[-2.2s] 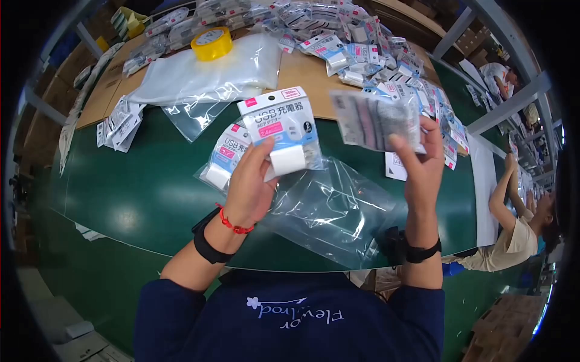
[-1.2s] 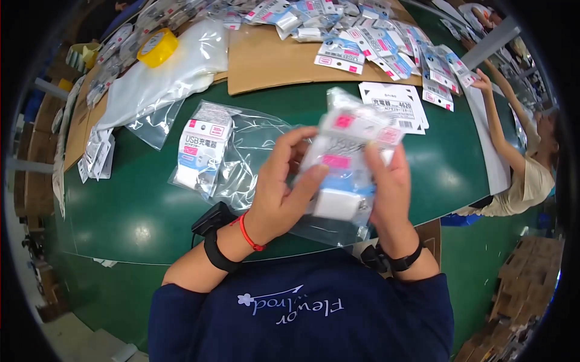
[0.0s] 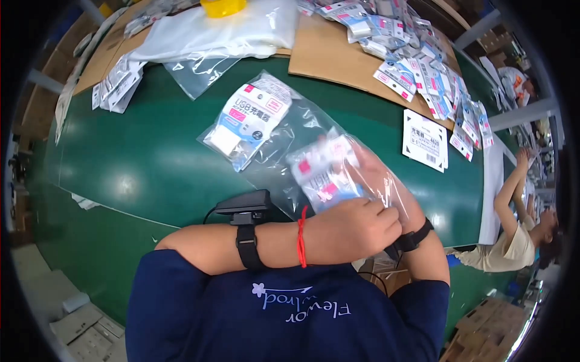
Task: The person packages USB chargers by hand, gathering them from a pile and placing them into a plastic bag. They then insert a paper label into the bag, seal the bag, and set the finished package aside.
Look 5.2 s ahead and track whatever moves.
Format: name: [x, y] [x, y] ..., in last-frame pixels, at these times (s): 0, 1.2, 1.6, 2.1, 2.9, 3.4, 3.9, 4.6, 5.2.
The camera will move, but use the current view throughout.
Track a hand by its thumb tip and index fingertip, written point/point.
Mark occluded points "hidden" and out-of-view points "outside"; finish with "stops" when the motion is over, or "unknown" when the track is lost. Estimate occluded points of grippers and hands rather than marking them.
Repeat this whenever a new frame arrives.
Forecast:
clear plastic bag: [304, 154] [319, 156] [320, 160] [315, 163] stops
bunch of packaged USB chargers: [328, 174] [267, 98] [254, 91] [254, 97] stops
bunch of packaged USB chargers: hidden hidden hidden [374, 83] [316, 102] [369, 114] [331, 143] [297, 113] [289, 117]
left hand: [377, 237]/[381, 229] [345, 151]/[357, 108] [309, 133]/[311, 92] [368, 142]/[354, 87] [295, 93]/[312, 94] [361, 148]/[361, 121] [307, 88]/[336, 87] [271, 89]/[279, 70] [263, 88]/[271, 66]
right hand: [338, 172]/[325, 148] [326, 142]/[309, 135] [414, 161]/[412, 169] [376, 94]/[369, 73] [380, 83]/[374, 62] [419, 132]/[437, 100] [346, 175]/[333, 152] [423, 81]/[442, 61] [385, 94]/[372, 74]

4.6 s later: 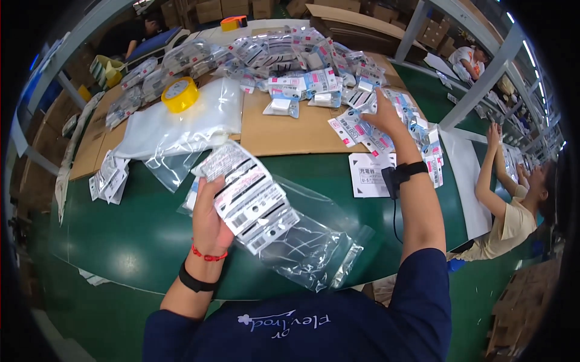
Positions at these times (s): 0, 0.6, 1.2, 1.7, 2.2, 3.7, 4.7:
clear plastic bag: [281, 233] [281, 233] [281, 233] [281, 233] [273, 218] [277, 219] [267, 220]
bunch of packaged USB chargers: [246, 195] [233, 205] [237, 218] [289, 235] [358, 269] [266, 231] [251, 203]
left hand: [221, 182]/[226, 162] [214, 184]/[218, 162] [263, 181]/[258, 144] [300, 206]/[281, 151] [316, 259]/[311, 256] [341, 282]/[348, 293] [288, 242]/[287, 208]
right hand: [364, 116]/[377, 89] [328, 146]/[313, 132] [294, 243]/[267, 227] [334, 216]/[333, 182] [382, 270]/[374, 252] [305, 224]/[301, 224] [293, 230]/[288, 209]

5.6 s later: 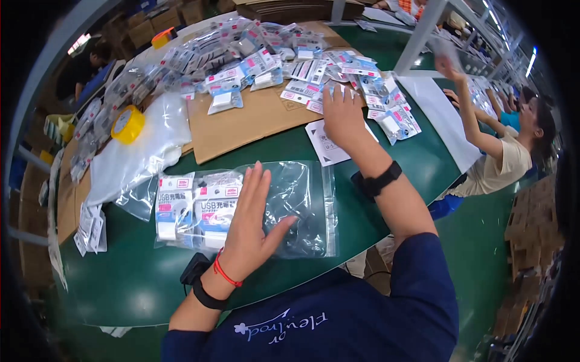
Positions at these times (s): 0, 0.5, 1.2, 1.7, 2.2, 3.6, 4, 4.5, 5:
clear plastic bag: [246, 208] [246, 208] [246, 208] [246, 208] [246, 208] [240, 213] [243, 213] [243, 225] [243, 227]
bunch of packaged USB chargers: [328, 98] [229, 171] [268, 201] [275, 196] [295, 202] [314, 219] [261, 218] [239, 223] [211, 218]
left hand: [289, 221]/[264, 171] [245, 191]/[233, 169] [257, 197]/[252, 175] [273, 196]/[269, 184] [290, 197]/[281, 183] [298, 237]/[296, 232] [314, 257]/[316, 245] [317, 270]/[322, 253] [274, 249]/[258, 215]
right hand: [327, 107]/[325, 99] [317, 164]/[307, 140] [387, 145]/[378, 128] [287, 186]/[295, 141] [318, 177]/[313, 151] [313, 211]/[301, 193] [269, 207]/[259, 192] [271, 210]/[265, 214] [263, 228]/[260, 230]

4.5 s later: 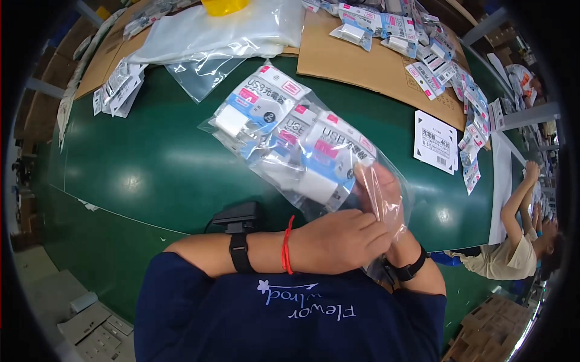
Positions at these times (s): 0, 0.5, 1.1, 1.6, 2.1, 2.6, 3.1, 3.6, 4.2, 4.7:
clear plastic bag: [310, 161] [311, 163] [322, 173] [322, 173] [322, 173] [323, 171] [311, 162] [320, 162] [330, 155] [318, 164]
bunch of packaged USB chargers: [256, 107] [256, 107] [256, 107] [256, 107] [256, 107] [274, 110] [258, 107] [258, 101] hidden hidden
bunch of packaged USB chargers: [333, 161] [307, 136] [329, 142] [329, 142] [321, 146] [313, 150] [296, 147] [291, 167] [310, 159] [323, 155]
white paper label: [435, 142] [435, 142] [435, 142] [432, 142] [406, 146] [422, 236] [350, 179] [304, 133] [303, 113] [301, 117]
left hand: [367, 252]/[383, 239] [350, 210]/[363, 167] [328, 178]/[334, 133] [333, 168]/[343, 122] [369, 149]/[376, 120] [264, 89]/[277, 74] [214, 85]/[215, 69] [232, 84]/[239, 82] [265, 72]/[268, 70] [349, 261]/[355, 256]
right hand: [356, 166]/[345, 164] [340, 179]/[330, 177] [455, 189]/[457, 189] [433, 158]/[434, 142] [446, 160]/[447, 141] [446, 241]/[446, 241] [384, 206]/[379, 205] [356, 165]/[354, 161] [348, 156]/[353, 150] [395, 247]/[395, 238]

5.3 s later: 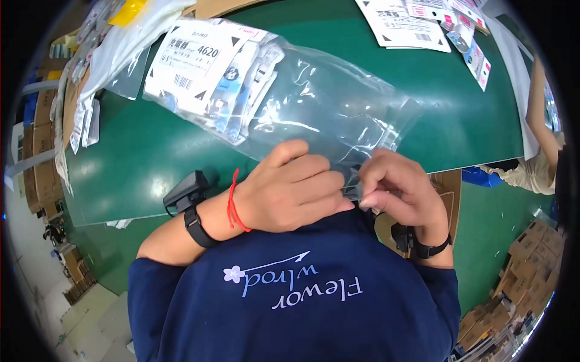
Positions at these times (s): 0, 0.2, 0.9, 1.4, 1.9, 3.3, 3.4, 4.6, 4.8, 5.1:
clear plastic bag: [276, 98] [283, 102] [277, 101] [269, 88] [246, 116] [200, 68] [200, 70] [80, 80] [74, 87] [71, 88]
bunch of packaged USB chargers: [237, 83] [234, 79] [244, 84] [245, 78] [225, 104] [212, 89] [211, 91] hidden hidden hidden
white paper label: [192, 63] [193, 61] [201, 64] [214, 65] [195, 74] [206, 56] [208, 58] [76, 73] hidden hidden
thin clear adhesive backing strip: [376, 163] [465, 118] hidden hidden hidden hidden hidden hidden hidden hidden
left hand: [338, 198]/[326, 196] [323, 208]/[312, 201] [281, 169]/[270, 156] [268, 154]/[266, 148] [223, 175]/[217, 165] [151, 53]/[163, 46] [154, 53]/[161, 44] [59, 96]/[69, 85] [57, 101]/[62, 107] [141, 27]/[136, 22]
right hand: [363, 202]/[369, 190] [504, 146]/[499, 137] [517, 174]/[524, 173] [347, 75]/[330, 52] [339, 76]/[299, 49] outside/[244, 12] [247, 6]/[252, 22] [263, 1]/[257, 15] [259, 6]/[254, 18] [258, 10]/[251, 21]

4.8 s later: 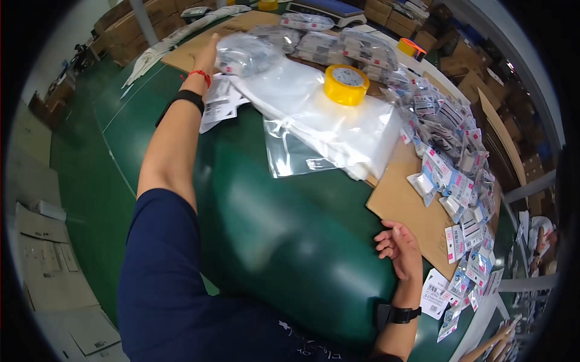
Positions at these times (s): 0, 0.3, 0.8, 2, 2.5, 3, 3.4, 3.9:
clear plastic bag: [295, 152] [305, 151] [378, 106] [342, 253] [337, 255] stops
bunch of packaged USB chargers: hidden hidden hidden [474, 242] [451, 243] [369, 220] [411, 258] [404, 281]
left hand: [226, 34]/[218, 41] [340, 122]/[339, 105] [380, 86]/[378, 93] [351, 299]/[377, 286] [399, 287]/[420, 252] [367, 216]/[375, 214] [395, 245]/[401, 249] [390, 264]/[397, 258]
right hand: [398, 226]/[385, 223] [395, 228]/[384, 224] [394, 225]/[381, 219] [478, 255]/[482, 257] [461, 250]/[455, 247] [438, 258]/[440, 239] [420, 266]/[430, 248] [388, 302]/[399, 292]

